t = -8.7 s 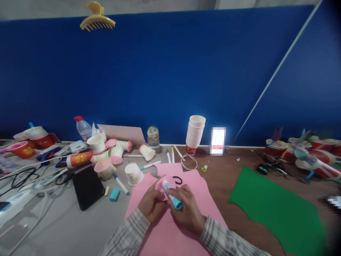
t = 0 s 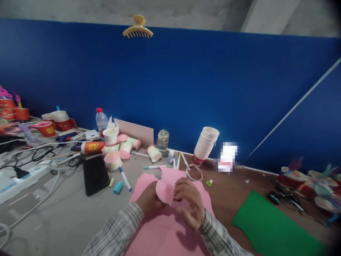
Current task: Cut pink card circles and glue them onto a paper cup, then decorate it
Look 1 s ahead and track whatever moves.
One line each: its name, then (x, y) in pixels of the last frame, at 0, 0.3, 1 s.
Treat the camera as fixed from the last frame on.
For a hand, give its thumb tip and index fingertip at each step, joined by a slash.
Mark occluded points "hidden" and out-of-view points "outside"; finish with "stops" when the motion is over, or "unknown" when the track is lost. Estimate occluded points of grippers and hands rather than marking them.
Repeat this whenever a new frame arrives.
right hand: (177, 204)/(174, 202) (164, 198)/(164, 175) (162, 195)/(160, 180)

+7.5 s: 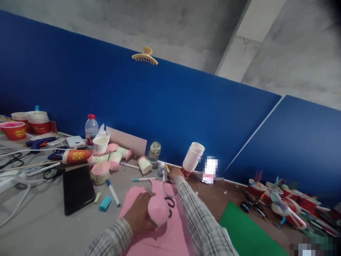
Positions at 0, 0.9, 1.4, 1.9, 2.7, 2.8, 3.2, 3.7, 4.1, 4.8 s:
yellow and white marker: hidden hidden (180, 171) (155, 208) (151, 226) (151, 229) (173, 218) (194, 208) (218, 194) (180, 237)

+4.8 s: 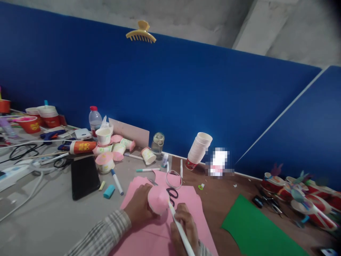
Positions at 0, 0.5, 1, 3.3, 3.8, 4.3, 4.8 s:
pink card circle: (158, 198) (158, 199) hidden hidden hidden (153, 192) (154, 191)
short white paper cup: (158, 206) (158, 206) hidden hidden hidden (151, 200) (152, 200)
yellow and white marker: (180, 229) (177, 226) (177, 222) (172, 216) (172, 215) (172, 216) (175, 221)
right hand: (172, 220)/(173, 218) (174, 232)/(167, 219) (170, 220)/(172, 210) (166, 216)/(166, 206) (165, 216)/(165, 206) (166, 216)/(165, 207) (169, 220)/(168, 212)

